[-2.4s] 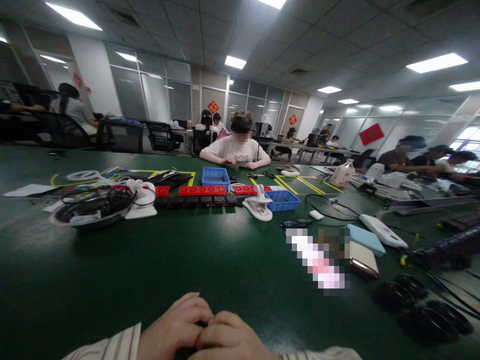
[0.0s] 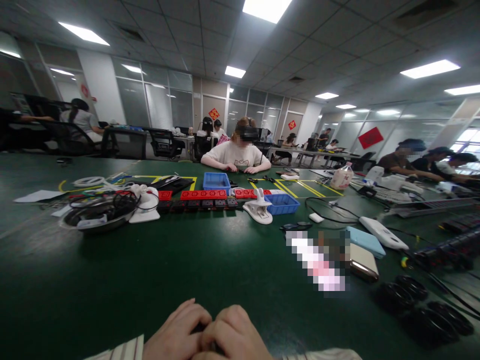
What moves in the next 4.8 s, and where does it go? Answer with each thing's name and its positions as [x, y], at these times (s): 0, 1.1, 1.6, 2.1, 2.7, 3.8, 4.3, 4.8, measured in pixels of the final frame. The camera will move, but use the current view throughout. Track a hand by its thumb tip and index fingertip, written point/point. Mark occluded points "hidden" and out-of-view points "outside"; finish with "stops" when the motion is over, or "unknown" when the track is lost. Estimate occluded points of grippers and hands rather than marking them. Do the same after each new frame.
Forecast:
left hand: outside/[212, 354] outside/[216, 349] outside/[206, 350] outside/[216, 337] outside outside/[216, 347] outside/[209, 357] outside/[218, 334]

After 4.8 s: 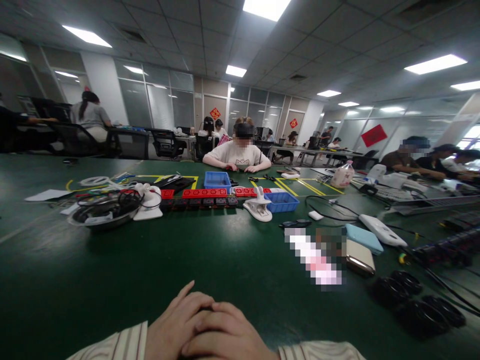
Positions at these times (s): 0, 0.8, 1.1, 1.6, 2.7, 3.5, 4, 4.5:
coiled black cable: hidden hidden [201, 356] [197, 352] hidden [193, 330] [208, 265] [215, 232]
left hand: outside/[219, 325] outside/[219, 334] outside/[212, 333] outside/[218, 342] outside/[222, 332] [205, 339]/[209, 324] [204, 284]/[203, 273] [217, 237]/[216, 231]
right hand: outside outside outside/[199, 336] outside unknown

